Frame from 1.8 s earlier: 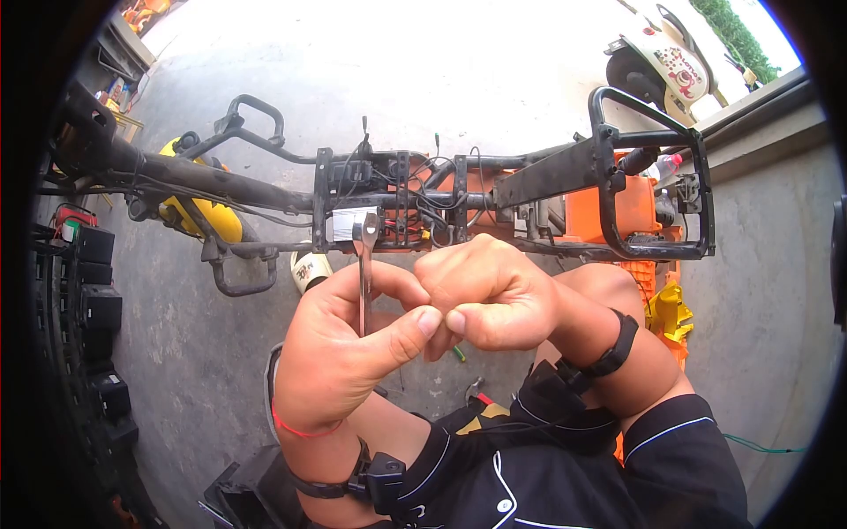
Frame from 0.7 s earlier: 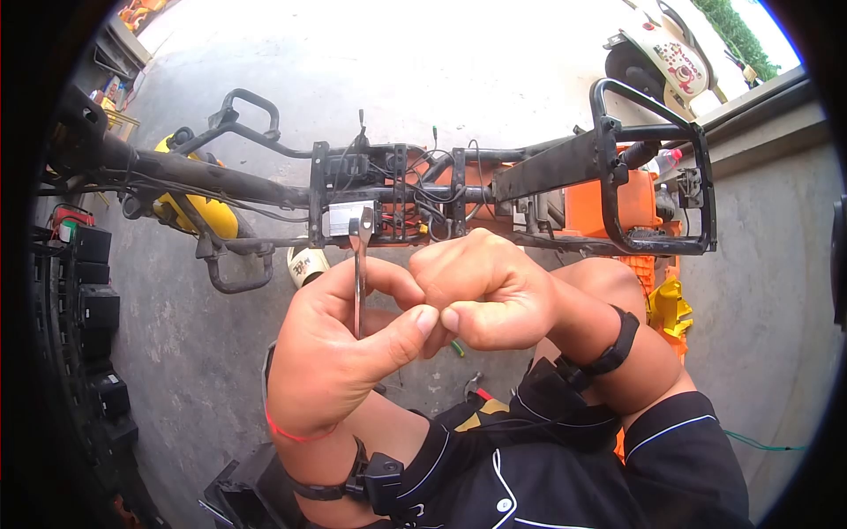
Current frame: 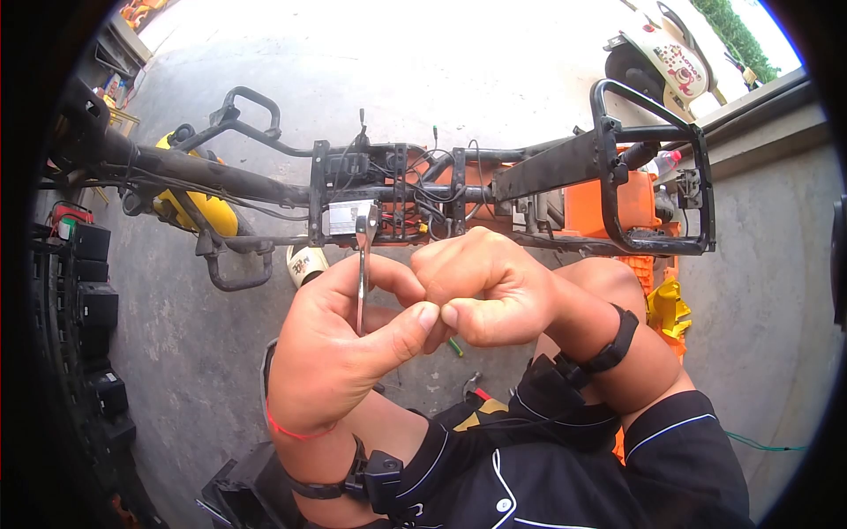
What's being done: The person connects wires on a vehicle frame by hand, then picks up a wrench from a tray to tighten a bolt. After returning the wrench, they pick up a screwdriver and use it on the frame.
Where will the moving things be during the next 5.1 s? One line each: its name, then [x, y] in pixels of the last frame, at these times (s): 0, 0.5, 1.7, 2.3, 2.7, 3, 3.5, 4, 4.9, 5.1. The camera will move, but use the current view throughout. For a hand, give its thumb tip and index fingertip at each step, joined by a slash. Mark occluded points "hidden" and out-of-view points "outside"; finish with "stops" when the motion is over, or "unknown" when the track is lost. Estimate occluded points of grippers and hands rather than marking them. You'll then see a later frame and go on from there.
silver open-end wrench: [363, 283] [376, 279] [372, 273] [375, 270] [375, 267] [381, 262] [393, 262] [396, 258] [399, 267] [398, 265]
left hand: [428, 312]/[417, 292] [450, 322]/[425, 282] [424, 288]/[419, 273] [421, 286]/[420, 270] [427, 283]/[422, 269] [421, 282]/[428, 263] [436, 278]/[436, 266] [423, 281]/[435, 258] [415, 288]/[433, 259] [413, 288]/[434, 257]
right hand: [443, 320]/[444, 334] [450, 316]/[458, 328] [447, 309]/[437, 319] [450, 306]/[434, 307] [445, 303]/[430, 302] [453, 306]/[424, 300] [454, 317]/[412, 296] [460, 312]/[405, 287] stops

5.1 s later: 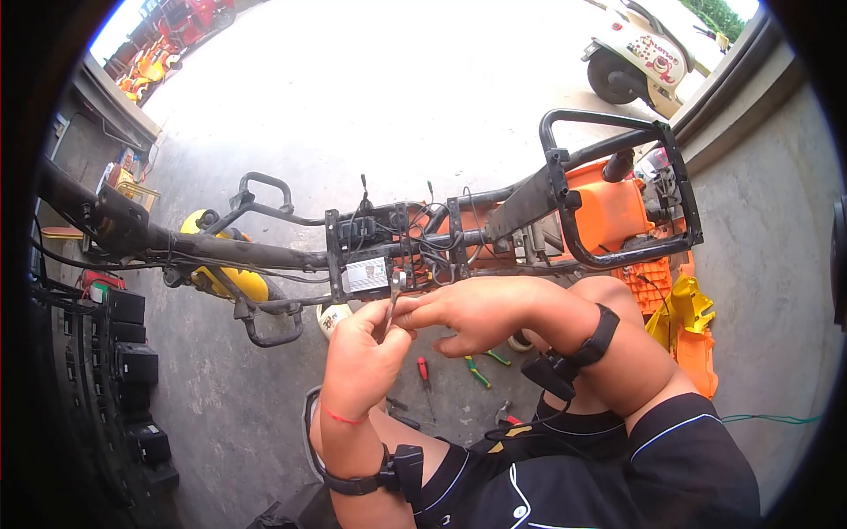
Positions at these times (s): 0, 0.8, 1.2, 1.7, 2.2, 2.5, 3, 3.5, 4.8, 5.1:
silver open-end wrench: [390, 313] [395, 314] [395, 315] [396, 319] [350, 296] [355, 295] [391, 250] [363, 282] [398, 296] [388, 298]
left hand: [404, 330]/[419, 303] [411, 328]/[421, 308] [408, 330]/[420, 309] [408, 334]/[419, 310] [365, 299]/[370, 284] [372, 278]/[386, 276] [399, 281]/[385, 245] [228, 456]/[248, 456] [366, 467]/[369, 464] [367, 465]/[367, 464]
right hand: [446, 346]/[398, 328] [448, 348]/[407, 330] [450, 347]/[404, 329] [450, 348]/[407, 332] [419, 272]/[443, 283] [417, 296]/[407, 295] [405, 211]/[364, 238] [346, 274]/[336, 274] [404, 307]/[391, 302] [396, 318]/[384, 310]

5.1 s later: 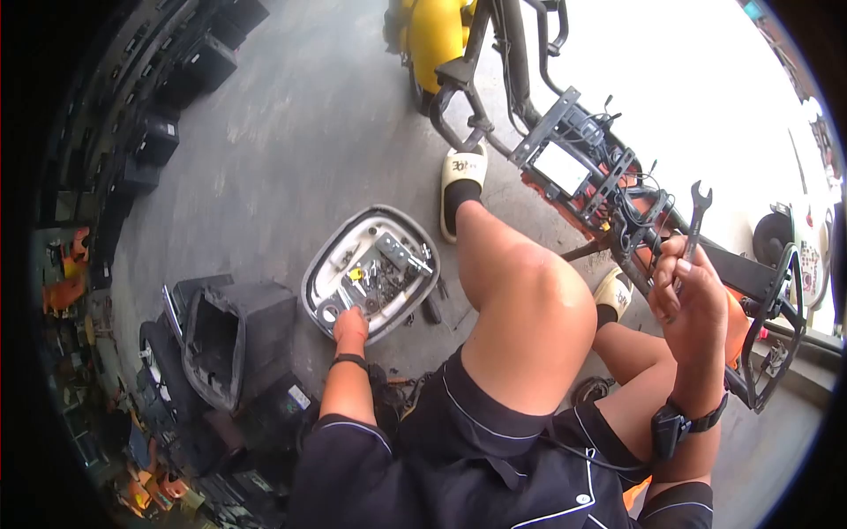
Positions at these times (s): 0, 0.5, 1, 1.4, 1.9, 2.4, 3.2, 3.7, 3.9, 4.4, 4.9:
silver open-end wrench: [691, 242] [680, 255] [679, 261] [680, 263] [678, 265] [674, 268] [680, 280] stops
left hand: [360, 317]/[359, 315] [366, 323]/[360, 321] [365, 315]/[362, 319] [387, 295]/[383, 296] [384, 295]/[380, 294] [398, 283]/[390, 285] [386, 303]/[378, 307] [382, 294]/[379, 294] [382, 293]/[379, 292] [382, 293]/[377, 292] [378, 285]/[372, 283]
right hand: [684, 264]/[665, 242] [672, 269]/[658, 251] [669, 275]/[657, 255] [670, 279]/[656, 259] [667, 280]/[653, 262] [660, 284]/[651, 268] [663, 295]/[654, 280] stops

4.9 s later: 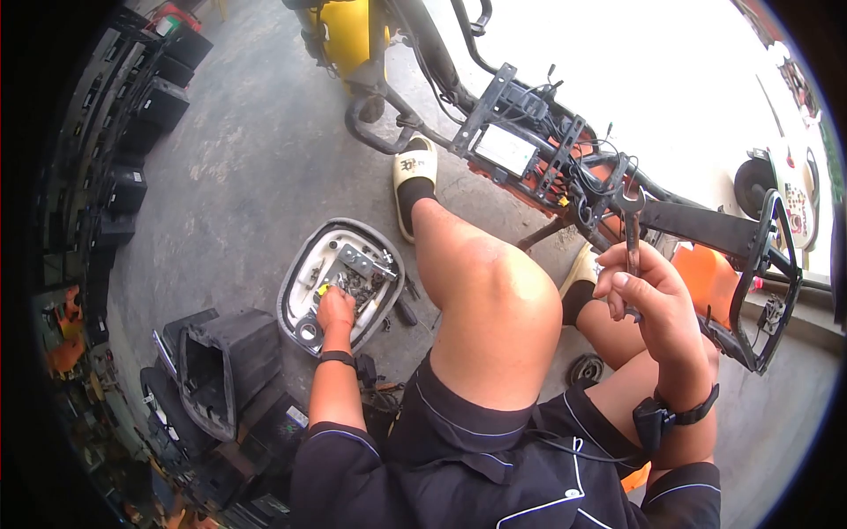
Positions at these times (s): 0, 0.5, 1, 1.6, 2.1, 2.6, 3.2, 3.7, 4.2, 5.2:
silver open-end wrench: [633, 257] [627, 254] [619, 254] [624, 212] [642, 178] [664, 205] [669, 215] [669, 226] [656, 203] [523, 242]
left hand: [347, 297]/[341, 296] [350, 294]/[344, 291] [346, 294]/[343, 292] [257, 239]/[254, 261] unknown
right hand: [615, 274]/[605, 259] [610, 273]/[600, 259] [602, 275]/[591, 261] [614, 252]/[597, 239] [626, 211]/[607, 199] [647, 253]/[623, 234] [653, 247]/[631, 225] [651, 247]/[638, 240] [639, 229]/[620, 223] [606, 227]/[586, 239]

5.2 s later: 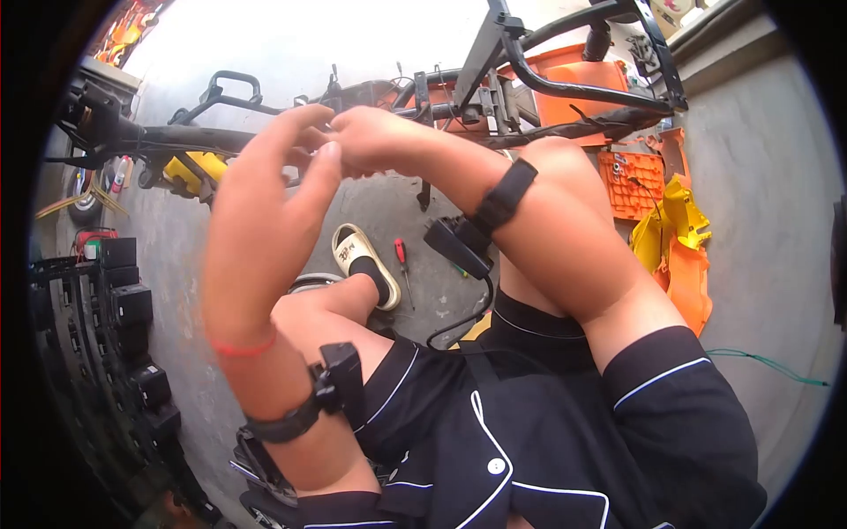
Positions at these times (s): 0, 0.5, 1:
silver open-end wrench: [379, 199] [390, 220] [397, 231]
left hand: [332, 148]/[320, 117] [290, 159]/[281, 140] [279, 180]/[267, 162]
right hand: [332, 148]/[336, 166] [408, 237]/[410, 235] [391, 241]/[402, 242]

